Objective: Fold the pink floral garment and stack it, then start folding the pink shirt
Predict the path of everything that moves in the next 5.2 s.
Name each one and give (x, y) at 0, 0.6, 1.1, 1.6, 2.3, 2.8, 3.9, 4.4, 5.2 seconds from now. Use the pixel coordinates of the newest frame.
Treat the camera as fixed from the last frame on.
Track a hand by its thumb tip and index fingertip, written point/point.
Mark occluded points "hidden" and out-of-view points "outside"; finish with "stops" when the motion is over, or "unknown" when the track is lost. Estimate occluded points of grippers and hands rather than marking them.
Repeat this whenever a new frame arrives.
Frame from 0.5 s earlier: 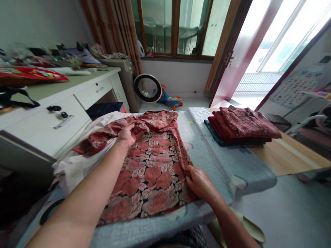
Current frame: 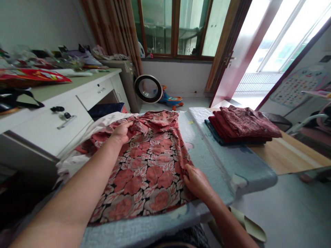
pink floral garment: (145, 160) (148, 159) (145, 157) (143, 157) (141, 156) (143, 157) (148, 156) (149, 152) (149, 149)
left hand: (134, 123)/(134, 120) (154, 141)/(153, 135) (178, 140)/(176, 137) (170, 145)/(170, 137) (177, 175)/(179, 162) (180, 196)/(183, 185) (136, 135)/(140, 133) (149, 129)/(149, 127) (174, 114)/(171, 114)
right hand: (185, 176)/(183, 174) (192, 188)/(187, 184) (191, 185)/(188, 186) (180, 198)/(176, 195) (193, 197)/(188, 190) (203, 200)/(195, 201) (166, 131)/(166, 127) (169, 127)/(168, 127) (171, 129)/(169, 126)

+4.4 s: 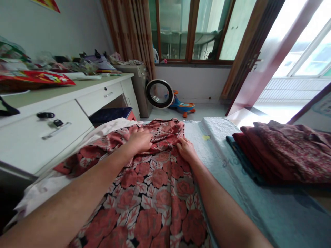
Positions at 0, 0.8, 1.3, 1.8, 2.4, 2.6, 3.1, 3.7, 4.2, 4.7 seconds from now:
pink floral garment: (149, 176) (150, 169) (152, 168) (152, 166) (154, 165) (154, 165) (153, 165) (151, 167) (151, 168) (149, 173)
left hand: (151, 144)/(153, 141) (185, 125)/(182, 124) (182, 124)/(185, 120) (183, 124)/(183, 121) (183, 124)/(186, 122) (184, 124)/(186, 121) (181, 121)/(182, 117) (183, 134)/(185, 130) (181, 137)/(182, 139) (185, 172)/(185, 161)
right hand: (178, 144)/(176, 142) (180, 145)/(178, 141) (181, 146)/(177, 140) (179, 144)/(178, 140) (183, 145)/(178, 140) (183, 145)/(176, 141) (181, 146)/(178, 146) (183, 146)/(179, 145) (189, 144)/(183, 141) (183, 148)/(183, 139)

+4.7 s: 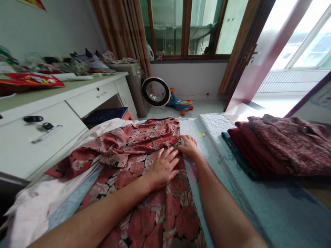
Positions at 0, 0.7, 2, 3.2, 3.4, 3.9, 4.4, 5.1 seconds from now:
pink floral garment: (144, 172) (141, 179) (143, 176) (143, 177) (143, 177) (143, 177) (140, 180) (135, 188)
left hand: (179, 170)/(180, 158) (171, 159)/(168, 150) (177, 157)/(180, 149) (177, 150)/(180, 148) (178, 156)/(178, 151) (181, 165)/(180, 155) (179, 195)/(182, 184) outside/(188, 234)
right hand: (178, 146)/(178, 137) (179, 143)/(178, 138) (179, 143)/(177, 142) (179, 145)/(176, 144) (180, 146)/(175, 143) (177, 147)/(174, 146) (172, 148)/(173, 143) (178, 156)/(178, 148)

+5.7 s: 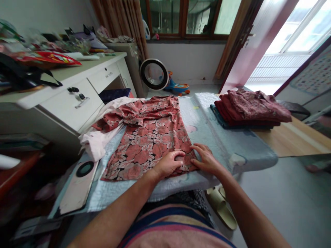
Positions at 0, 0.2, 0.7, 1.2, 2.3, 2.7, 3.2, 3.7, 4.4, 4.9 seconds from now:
left hand: (183, 165)/(186, 156) (180, 167)/(185, 160) (176, 168)/(178, 169) (162, 126)/(166, 125) (174, 116)/(175, 117) (178, 119)/(180, 120) (180, 121)/(181, 121) (181, 121)/(181, 115) (181, 122)/(181, 117) (179, 120)/(179, 121)
right hand: (193, 160)/(190, 148) (193, 165)/(190, 153) (195, 162)/(191, 154) (177, 124)/(174, 125) (178, 121)/(175, 118) (184, 121)/(181, 120) (177, 108)/(179, 110) (178, 103)/(181, 105) (178, 101)/(178, 101) (175, 106)/(175, 104)

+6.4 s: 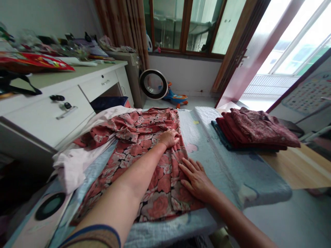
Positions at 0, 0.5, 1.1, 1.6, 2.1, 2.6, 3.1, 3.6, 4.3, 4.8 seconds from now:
left hand: (178, 138)/(178, 136) (183, 160)/(183, 153) (141, 139)/(140, 135) (128, 138)/(131, 136) (123, 131)/(125, 130) (123, 131)/(121, 129) (119, 133)/(122, 131) (120, 126)/(121, 124) (119, 132)/(123, 129) (122, 134)/(123, 131)
right hand: (183, 180)/(178, 165) (189, 197)/(185, 179) (180, 149)/(177, 151) (169, 131)/(167, 128) (170, 130)/(168, 129) stops

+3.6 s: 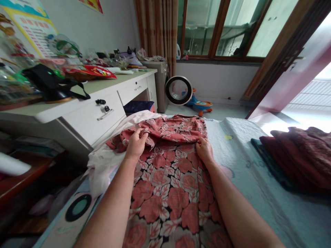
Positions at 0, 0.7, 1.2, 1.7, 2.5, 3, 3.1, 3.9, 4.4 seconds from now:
left hand: (148, 133)/(148, 132) (145, 140)/(149, 136) (148, 142)/(149, 138) (144, 140)/(149, 136) (147, 140)/(149, 136) (140, 145)/(143, 144) (136, 149)/(141, 144) (152, 145)/(154, 146) (147, 149)/(152, 144)

